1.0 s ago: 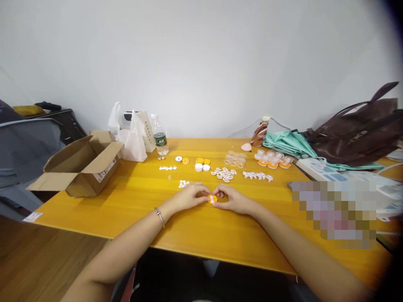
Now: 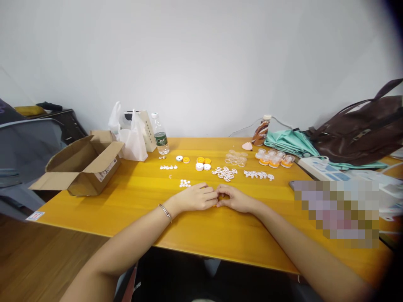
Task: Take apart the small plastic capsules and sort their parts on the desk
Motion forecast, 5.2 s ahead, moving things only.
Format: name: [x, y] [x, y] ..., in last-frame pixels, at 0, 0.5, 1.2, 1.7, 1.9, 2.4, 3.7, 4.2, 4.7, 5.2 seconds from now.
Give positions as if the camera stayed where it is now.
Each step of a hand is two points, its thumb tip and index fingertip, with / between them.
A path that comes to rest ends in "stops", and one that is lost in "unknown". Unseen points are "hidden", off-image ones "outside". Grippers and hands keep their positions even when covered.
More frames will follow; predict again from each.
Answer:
left hand: [213, 202]/[214, 205] [187, 179]/[185, 181] [199, 191]/[199, 189] [208, 199]/[209, 197] [210, 200]/[209, 197] [207, 197]/[209, 198] [183, 180]/[184, 181] [205, 203]/[206, 194] [205, 196]/[205, 192] [209, 197]/[210, 196]
right hand: [215, 205]/[218, 202] [215, 205]/[211, 198] stops

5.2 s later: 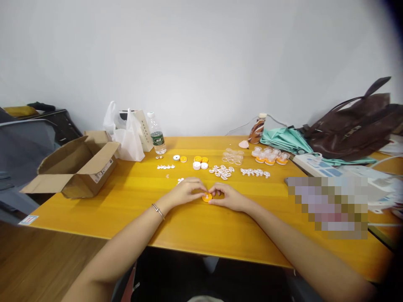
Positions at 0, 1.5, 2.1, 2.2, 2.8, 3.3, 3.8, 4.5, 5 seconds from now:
orange capsule base: [207, 198] [207, 197] [207, 198] [207, 197] [207, 198] [207, 198] [212, 162] [193, 156] hidden
left hand: [206, 196]/[207, 194] [206, 192]/[206, 192] [167, 174]/[167, 176] [167, 175]/[167, 177] [183, 177]/[183, 177] [207, 205]/[206, 195] [209, 203]/[209, 195] stops
right hand: [208, 202]/[209, 197] [209, 202]/[209, 197] [210, 202]/[208, 196] [210, 202]/[208, 196] [209, 202]/[208, 196] [209, 203]/[208, 196] [212, 166]/[213, 161] [190, 159]/[192, 154] [181, 159]/[185, 154]

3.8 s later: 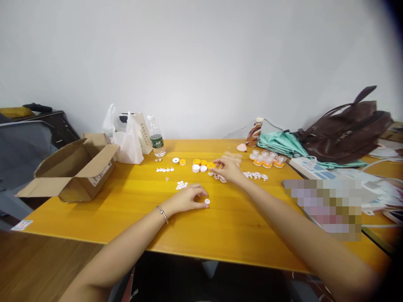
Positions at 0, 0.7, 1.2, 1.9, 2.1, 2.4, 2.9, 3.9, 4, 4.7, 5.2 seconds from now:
orange capsule base: [212, 165] [193, 159] hidden hidden hidden hidden hidden hidden hidden hidden hidden
orange capsule base: hidden hidden hidden hidden hidden hidden hidden [225, 197] [225, 197] [215, 201] [215, 201]
clear capsule dome lid: hidden hidden hidden hidden hidden hidden hidden [228, 192] [228, 191] [215, 195] [215, 195]
small white plastic capsule insert: hidden hidden hidden hidden hidden hidden hidden [227, 192] [227, 192] [215, 197] [215, 197]
small white round plastic cap: [207, 201] [207, 201] [207, 201] [209, 201] [209, 203] [208, 203] [205, 194] [163, 172] stops
left hand: [209, 207]/[209, 199] [208, 206]/[209, 200] [208, 206]/[209, 200] [209, 202]/[210, 202] [208, 202]/[210, 202] [209, 202]/[210, 203] [205, 194]/[206, 195] [162, 172]/[162, 173] [162, 171]/[161, 171] [216, 205]/[215, 197] [215, 206]/[214, 197]
right hand: [211, 169]/[213, 164] [189, 162]/[191, 157] [181, 162]/[185, 157] [240, 160]/[237, 160] [271, 150]/[269, 149] [272, 158]/[274, 155] [267, 161]/[272, 160] [227, 193]/[228, 189] [227, 194]/[229, 189] [220, 199]/[220, 186] [225, 177]/[224, 165]

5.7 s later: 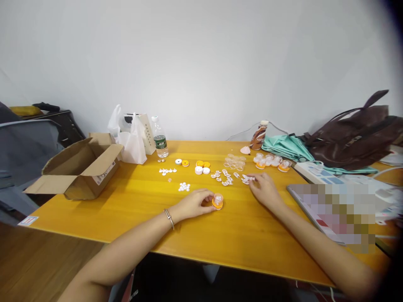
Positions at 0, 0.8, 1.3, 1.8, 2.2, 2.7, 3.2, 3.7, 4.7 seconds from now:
clear capsule dome lid: [219, 198] [220, 200] [216, 200] [213, 198] [210, 199] [212, 199] [213, 199] [213, 200] [245, 160]
left hand: [217, 210]/[218, 200] [219, 211]/[218, 202] [214, 211]/[212, 203] stops
right hand: [248, 180]/[245, 175] [233, 179]/[231, 178] [207, 202]/[214, 198] [207, 198]/[212, 197] [208, 203]/[208, 201] [211, 206]/[208, 196] [209, 203]/[210, 193] [209, 203]/[211, 194] [246, 160]/[252, 155]

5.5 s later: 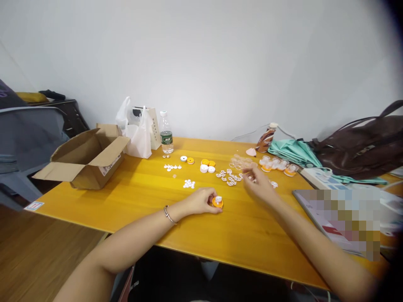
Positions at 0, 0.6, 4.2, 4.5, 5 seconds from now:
orange capsule base: [218, 204] [217, 203] [226, 210] [226, 210] [223, 206]
small white plastic capsule insert: [219, 200] [219, 199] [226, 206] [226, 206] [222, 202]
left hand: [222, 212]/[216, 202] [221, 212]/[219, 199] [211, 208]/[218, 149] [217, 211]/[221, 199] [220, 207]/[222, 206]
right hand: [244, 176]/[243, 172] [221, 207]/[215, 197] [301, 213]/[310, 162] [227, 224]/[222, 201] [215, 211]/[217, 206]

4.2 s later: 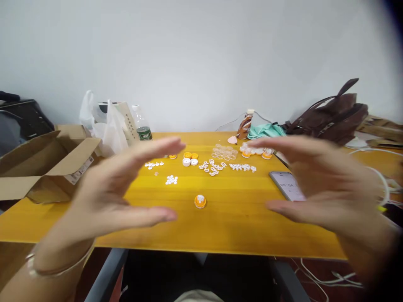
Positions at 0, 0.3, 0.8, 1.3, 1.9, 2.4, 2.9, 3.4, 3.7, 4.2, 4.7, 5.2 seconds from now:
small white plastic capsule insert: [200, 199] [200, 199] [199, 194] [200, 194] [195, 183] [195, 179] [199, 187] [200, 188] [201, 188] [198, 185] [194, 180] [195, 182]
left hand: [171, 207]/[172, 141] [197, 204]/[201, 190] [201, 199]/[204, 197] [201, 195]/[204, 195] [199, 187]/[198, 185] [197, 186]/[200, 179] [198, 192]/[202, 183] [198, 192]/[203, 187] [198, 192]/[203, 186] [198, 190]/[201, 183] [195, 185]/[197, 178] [197, 187]/[199, 179]
right hand: [263, 198]/[268, 144] [209, 214]/[204, 192] [198, 203]/[200, 198] [199, 201]/[201, 196] [201, 202]/[198, 186] [199, 187]/[194, 189] [203, 182]/[198, 181] [201, 188]/[196, 184] [203, 186]/[197, 182] [200, 184]/[202, 183] [217, 162]/[216, 162] [212, 167]/[211, 166]

